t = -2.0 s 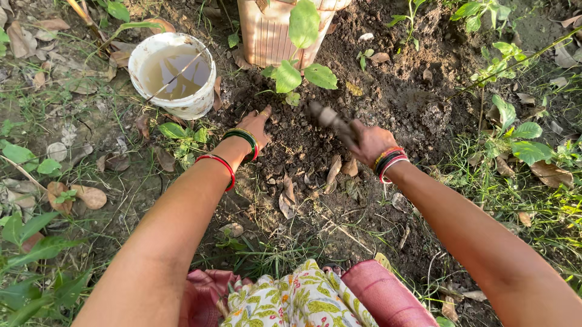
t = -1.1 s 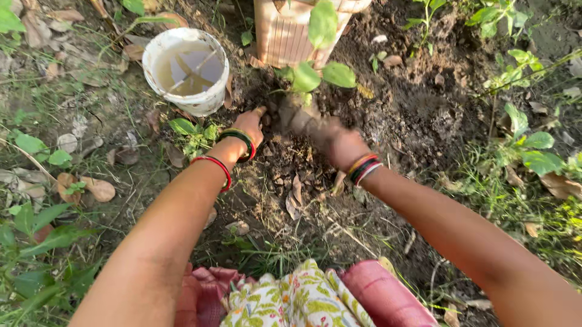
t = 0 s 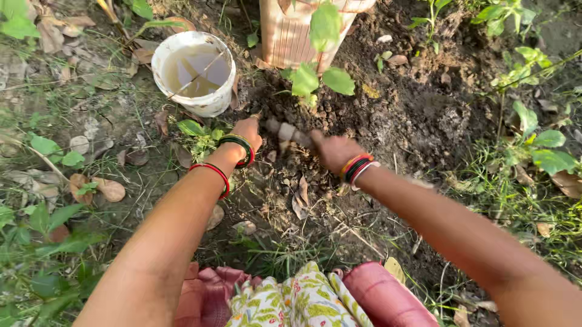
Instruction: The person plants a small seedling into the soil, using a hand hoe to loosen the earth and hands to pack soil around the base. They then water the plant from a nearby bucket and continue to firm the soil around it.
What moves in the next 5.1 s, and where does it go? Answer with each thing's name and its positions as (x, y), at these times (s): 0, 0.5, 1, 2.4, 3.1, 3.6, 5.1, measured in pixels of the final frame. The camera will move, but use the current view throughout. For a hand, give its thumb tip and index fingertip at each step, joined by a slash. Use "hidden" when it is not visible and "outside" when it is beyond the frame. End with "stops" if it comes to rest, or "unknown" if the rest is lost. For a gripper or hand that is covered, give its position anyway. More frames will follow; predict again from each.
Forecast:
wooden-handled hand hoe: (335, 153) (320, 148) (337, 118) (361, 110) (366, 126) (346, 157) (347, 153)
left hand: (253, 134)/(254, 122) (251, 137)/(249, 126) (245, 130)/(244, 117) (275, 136)/(284, 125) (273, 131)/(283, 121) (268, 136)/(280, 126) (272, 141)/(284, 127)
right hand: (318, 147)/(321, 144) (309, 141)/(311, 145) (325, 108)/(332, 104) (346, 110)/(354, 103) (354, 129)/(358, 120) (341, 151)/(342, 148) (344, 146)/(342, 137)

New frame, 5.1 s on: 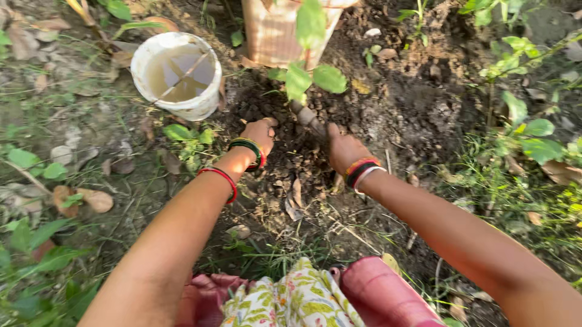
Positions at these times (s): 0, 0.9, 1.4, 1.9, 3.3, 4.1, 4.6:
wooden-handled hand hoe: (340, 151) (351, 139) (329, 150) (333, 132) (359, 156) (365, 157) (365, 136)
left hand: (263, 139)/(275, 124) (255, 127)/(260, 117) (259, 132)/(262, 124) (254, 127)/(251, 120) (270, 128)/(274, 127) (280, 134)/(284, 118) (298, 155)/(291, 111)
right hand: (337, 144)/(335, 134) (340, 129)/(342, 124) (322, 146)/(320, 143) (318, 124)/(323, 114) (349, 143)/(353, 125) (352, 140)/(354, 125) (360, 102)/(373, 94)

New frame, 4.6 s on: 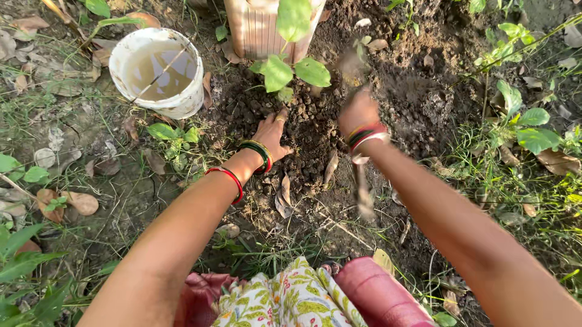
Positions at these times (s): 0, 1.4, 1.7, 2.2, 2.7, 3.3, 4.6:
wooden-handled hand hoe: (359, 132) (350, 153) (372, 108) (367, 143) (369, 151) (373, 136) (369, 146)
left hand: (292, 151)/(284, 107) (283, 149)/(276, 112) (282, 148)/(276, 112) (283, 152)/(277, 115) (285, 153)/(278, 113) (285, 158)/(278, 119) (283, 161)/(279, 122)
right hand: (354, 98)/(367, 89) (334, 130)/(338, 121) (361, 91)/(363, 87) (351, 125)/(352, 121) (356, 129)/(364, 118) (364, 112)/(370, 112) (354, 125)/(362, 119)

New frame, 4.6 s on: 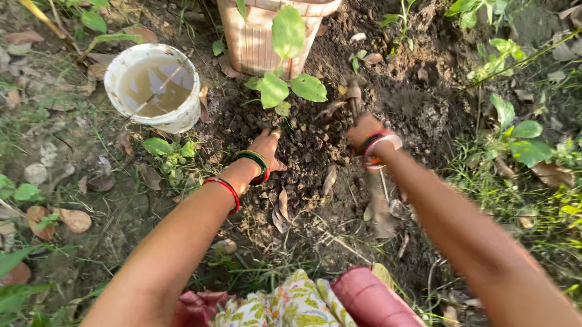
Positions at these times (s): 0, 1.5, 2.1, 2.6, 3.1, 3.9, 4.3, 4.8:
dry brown leaf: (283, 203) (283, 203) (283, 203) (283, 203) (283, 203) (283, 203) (292, 179) (281, 154)
left hand: (283, 170)/(278, 131) (284, 166)/(259, 115) (280, 120)/(282, 107) (260, 113)/(262, 117) (253, 100)/(250, 100) (283, 184)/(253, 123) (283, 171)/(252, 117) (273, 137)/(249, 120)
right hand: (353, 132)/(360, 125) (293, 174)/(299, 122) (284, 126)/(282, 115) (287, 94)/(290, 98) (287, 91)/(284, 71) (297, 197)/(307, 133) (294, 174)/(298, 122) (300, 153)/(299, 105)

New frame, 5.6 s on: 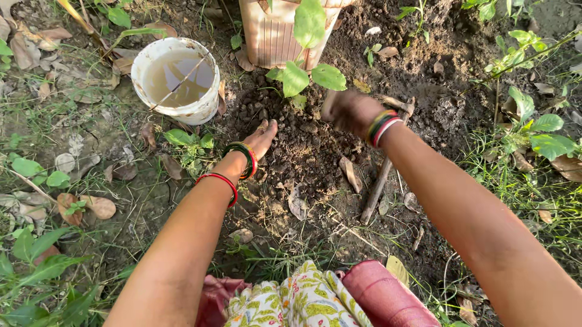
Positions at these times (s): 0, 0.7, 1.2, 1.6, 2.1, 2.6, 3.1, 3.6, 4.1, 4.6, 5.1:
dry brown leaf: (327, 107) (363, 47) stops
left hand: (275, 123)/(263, 122) (290, 165)/(253, 115) (285, 132)/(269, 118) (286, 112)/(274, 111) (266, 95)/(256, 103) (257, 80)/(261, 100) (270, 96)/(265, 102) (268, 107)/(261, 94) (275, 86)/(270, 89) (297, 165)/(260, 112) (287, 169)/(249, 111)
right hand: (331, 97)/(327, 101) (305, 177)/(316, 112) (281, 156)/(303, 113) (296, 113)/(299, 99) (303, 83)/(306, 86) (301, 74)/(310, 84) (290, 89)/(293, 83) (295, 87)/(303, 84) (294, 86)/(297, 89) (316, 144)/(337, 118) (304, 159)/(313, 108)

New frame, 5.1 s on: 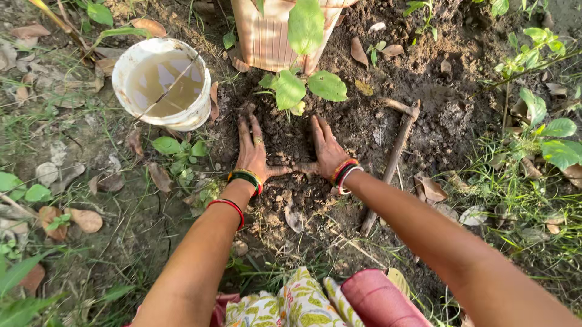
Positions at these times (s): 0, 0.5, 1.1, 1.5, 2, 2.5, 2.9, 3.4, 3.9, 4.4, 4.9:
left hand: (289, 172)/(249, 114) (281, 125)/(269, 113) (263, 95)/(282, 93) (271, 71)/(268, 76) (270, 72)/(277, 76) (280, 86)/(276, 84) (271, 85)/(271, 85) (286, 96)/(281, 82) (277, 115)/(259, 86) (271, 131)/(260, 94) (260, 149)/(265, 141)
right hand: (305, 162)/(314, 111) (307, 122)/(312, 115) (338, 86)/(321, 90) (305, 73)/(303, 79) (292, 66)/(289, 71) (304, 78)/(304, 72) (301, 89)/(311, 84) (292, 87)/(288, 77) (302, 184)/(277, 175) (299, 181)/(291, 159) (320, 147)/(311, 126)

